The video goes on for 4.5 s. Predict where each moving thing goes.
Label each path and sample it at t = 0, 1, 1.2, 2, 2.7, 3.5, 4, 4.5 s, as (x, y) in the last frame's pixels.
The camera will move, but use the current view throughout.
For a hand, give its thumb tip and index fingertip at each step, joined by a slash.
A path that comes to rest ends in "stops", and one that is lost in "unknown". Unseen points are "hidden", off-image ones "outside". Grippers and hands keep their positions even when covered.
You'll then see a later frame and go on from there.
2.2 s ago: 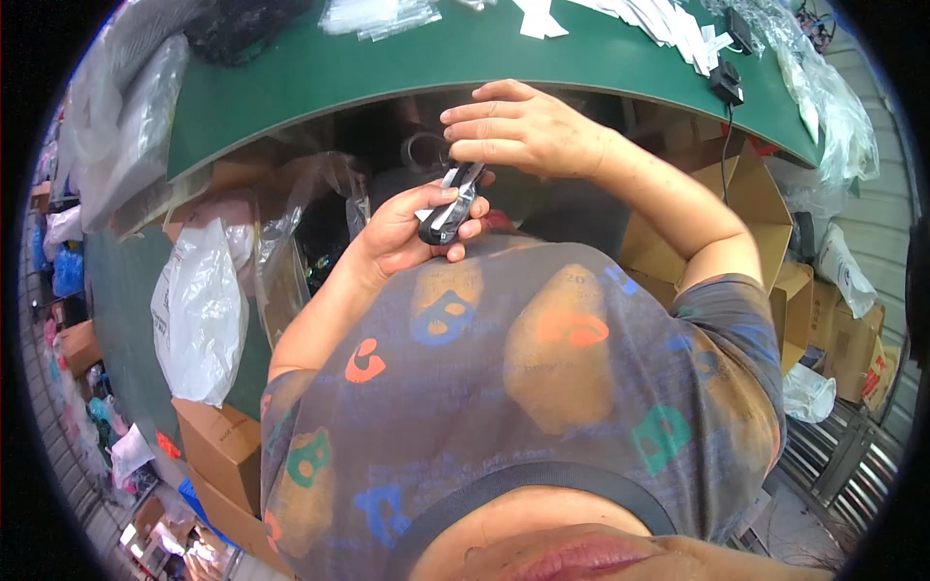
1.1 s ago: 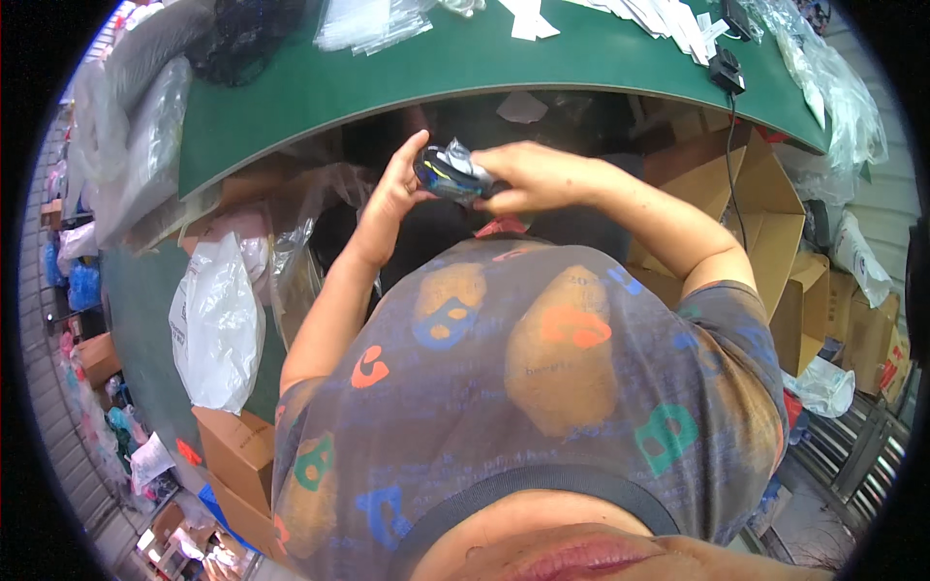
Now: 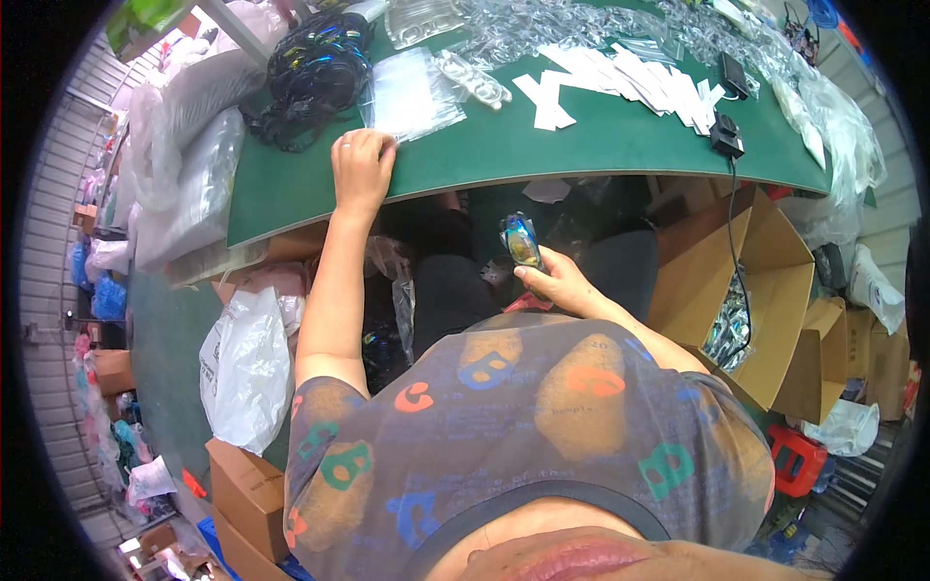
black swim goggles with mirrored lenses: (523, 247) (533, 243) (526, 243) (526, 231) (504, 267) (498, 253) (498, 253) (500, 264)
small clear zip bag: (400, 105) (460, 284) (482, 280) (488, 258) (489, 254) (483, 230) (476, 243) (487, 251)
left hand: (395, 148)/(389, 144) (461, 267)/(460, 272) (483, 271)/(477, 275) (467, 253)/(462, 247) (472, 256)/(473, 251) (482, 267)/(480, 265) (507, 289)/(512, 283) (469, 245)/(480, 241)
right hand: (519, 273)/(520, 273) (522, 261)/(524, 262) (511, 274)/(510, 260) (515, 260)/(516, 243) (519, 289)/(518, 261) (493, 279)/(487, 270) (507, 278)/(503, 251) (510, 287)/(500, 267)

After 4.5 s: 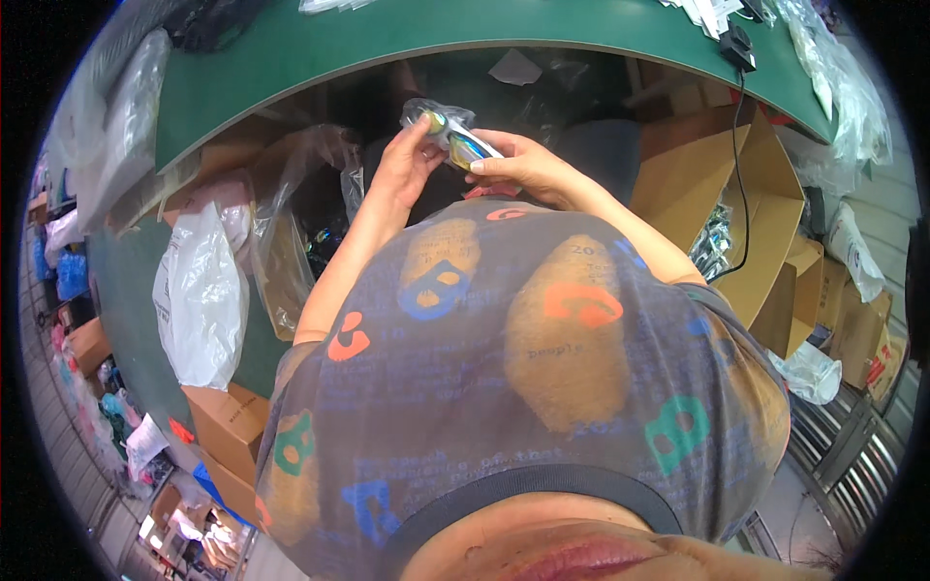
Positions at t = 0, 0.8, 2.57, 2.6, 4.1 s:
black swim goggles with mirrored lenses: (462, 142) (462, 127) (484, 171) (485, 170) (494, 172)
small clear zip bag: (446, 128) (458, 123) (484, 171) (485, 170) (492, 167)
left hand: (425, 121)/(438, 117) (453, 152)/(434, 129) (484, 168)/(474, 159) (487, 166)/(478, 154) (481, 140)/(480, 132)
right hand: (474, 168)/(462, 147) (478, 150)/(475, 122) (496, 165)/(490, 154) (496, 167)/(489, 157) (501, 137)/(479, 173)

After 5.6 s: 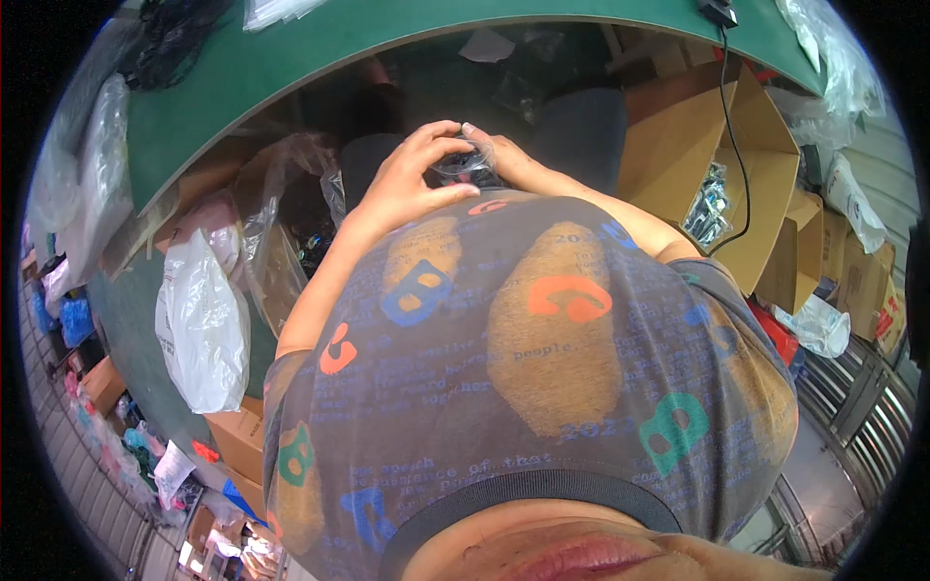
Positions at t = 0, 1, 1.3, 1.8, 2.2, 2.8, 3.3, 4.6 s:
black swim goggles with mirrored lenses: (465, 164) (479, 162) (473, 160) (423, 167) (413, 168) (415, 167) (418, 166) (423, 164)
small clear zip bag: (465, 160) (478, 151) (471, 148) (415, 146) (406, 151) (410, 148) (413, 148) (420, 153)
left hand: (465, 187)/(463, 151) (466, 138)/(467, 136) (456, 132)/(454, 129) (404, 146)/(384, 85) (388, 143)/(388, 119) (396, 129)/(397, 112) (400, 126)/(402, 112) (419, 128)/(419, 110)
right hand: (466, 128)/(456, 161) (491, 126)/(489, 117) (482, 121)/(480, 109) (451, 102)/(436, 104) (431, 120)/(422, 108) (426, 113)/(424, 103) (423, 110)/(419, 100) (416, 114)/(409, 105)

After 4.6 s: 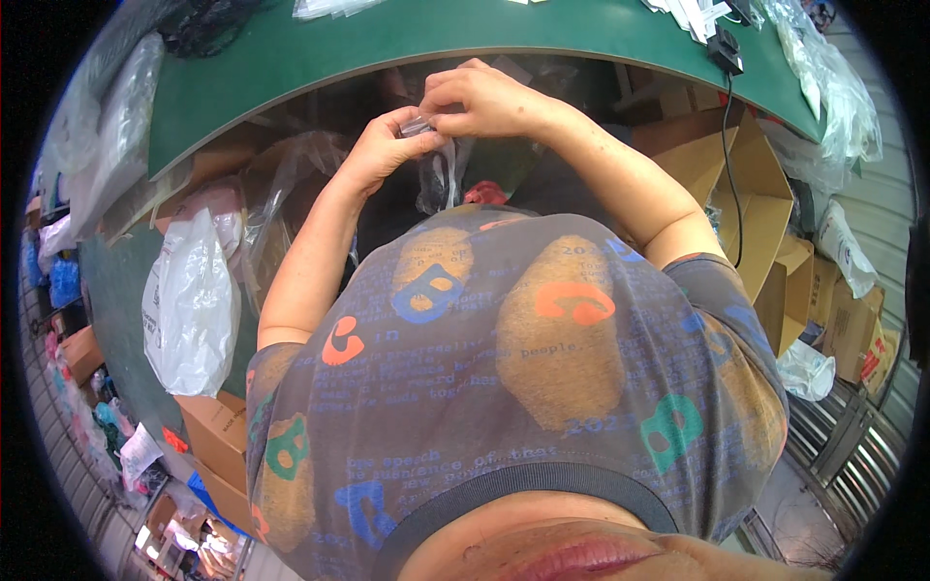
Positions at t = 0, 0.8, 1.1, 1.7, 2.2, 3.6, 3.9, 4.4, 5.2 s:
black swim goggles with mirrored lenses: (440, 174) (439, 168) (438, 173) (737, 163) hidden hidden hidden hidden hidden
small clear zip bag: (439, 163) (434, 160) (435, 165) (750, 160) hidden hidden hidden hidden hidden
black swim goggles with mirrored lenses: hidden hidden hidden hidden hidden (375, 138) (372, 144) (374, 135) (401, 122)
clear lens film: hidden hidden hidden hidden hidden hidden hidden outside (404, 125)
left hand: (442, 139)/(442, 123) (446, 130)/(441, 120) (435, 138)/(437, 132) (270, 27)/(270, 26) outside (382, 140)/(397, 126) (379, 148)/(393, 133) (376, 122)/(394, 112) (358, 96)/(395, 89)
right hand: (442, 125)/(435, 116) (420, 112)/(431, 102) (453, 131)/(454, 123) (812, 165)/(804, 160) (818, 183)/(819, 163) outside outside outside (413, 119)/(394, 84)

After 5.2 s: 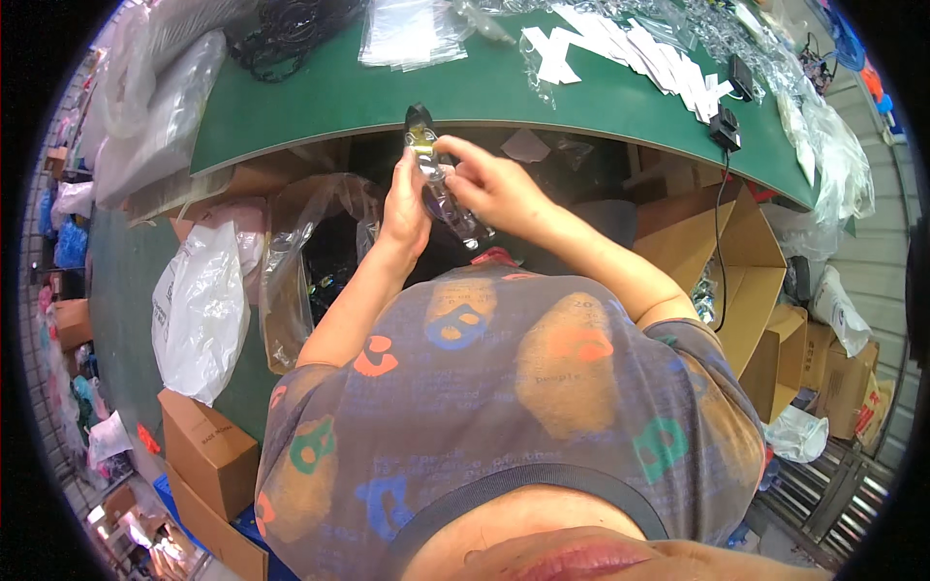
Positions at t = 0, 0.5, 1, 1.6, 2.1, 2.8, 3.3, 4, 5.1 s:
black swim goggles with mirrored lenses: (440, 182) (426, 168) (386, 172) (452, 201) (448, 211) (473, 210) (473, 208) (468, 209) (459, 207)
white paper strip: (554, 57) (554, 57) (554, 57) (554, 57) (554, 57) (554, 57) (554, 57) (583, 84) (459, 186)
white paper strip: (549, 55) (549, 55) (549, 55) (549, 55) (549, 55) (549, 55) (548, 53) (575, 77) (577, 104)
clear lens film: (443, 184) (426, 168) (440, 183) (453, 198) (448, 209) (473, 208) (473, 207) (468, 208) hidden
small clear plastic packet: hidden hidden hidden (563, 6) (528, 26) (472, 220) (472, 225) (470, 221) hidden
left hand: (406, 151)/(438, 150) (437, 178)/(445, 163) (361, 177)/(359, 148) (454, 213)/(463, 207) (452, 213)/(463, 208) (474, 218)/(486, 208) (475, 218)/(489, 204) (472, 218)/(484, 205) (448, 191)/(479, 194)
right hand: (452, 181)/(440, 146) (453, 167)/(458, 129) (495, 228)/(488, 208) (559, 7)/(562, 1) (553, 34)/(542, 52) (577, 88)/(577, 76) (577, 84)/(574, 70) (585, 127)/(599, 100) (484, 232)/(483, 224)

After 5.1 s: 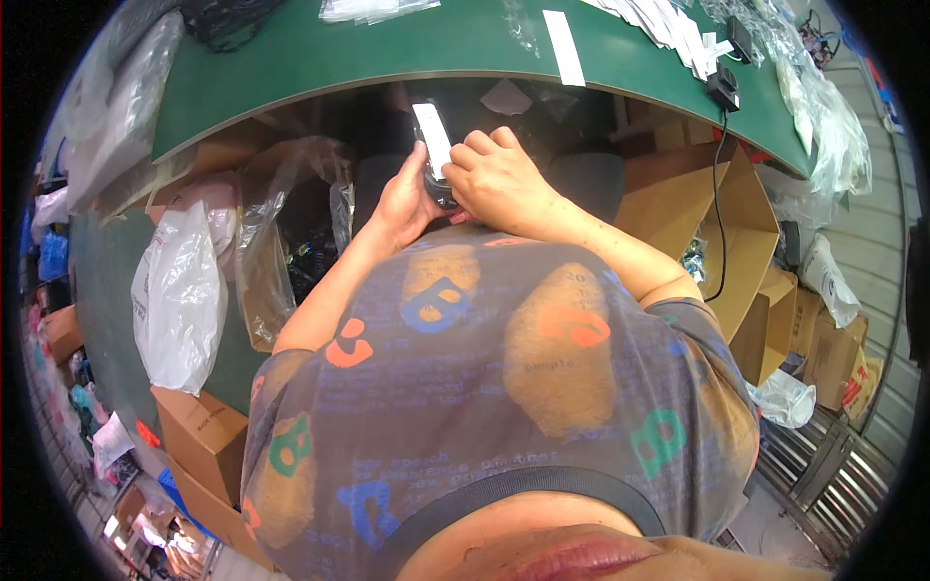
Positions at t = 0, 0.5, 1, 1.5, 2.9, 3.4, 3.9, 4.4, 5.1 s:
black swim goggles with mirrored lenses: (434, 163) (413, 157) (398, 169) (442, 166) (393, 226) (403, 224) (414, 225) (580, 65) (534, 9)
white paper strip: (433, 139) (414, 147) (396, 161) (439, 178) (394, 225) (406, 223) (420, 222) hidden hidden
left hand: (423, 146)/(456, 148) (416, 155)/(431, 146) (399, 170)/(405, 159) (438, 183)/(444, 172) (394, 223)/(405, 229) (409, 216)/(419, 218) (427, 201)/(439, 211) (495, 40)/(503, 14) outside
right hand: (462, 188)/(461, 180) (464, 125)/(462, 105) (495, 127)/(471, 102) (465, 83)/(462, 76) (433, 186)/(418, 166) (444, 191)/(411, 169) (439, 227)/(414, 192) (575, 96)/(594, 75) (561, 35)/(562, 25)

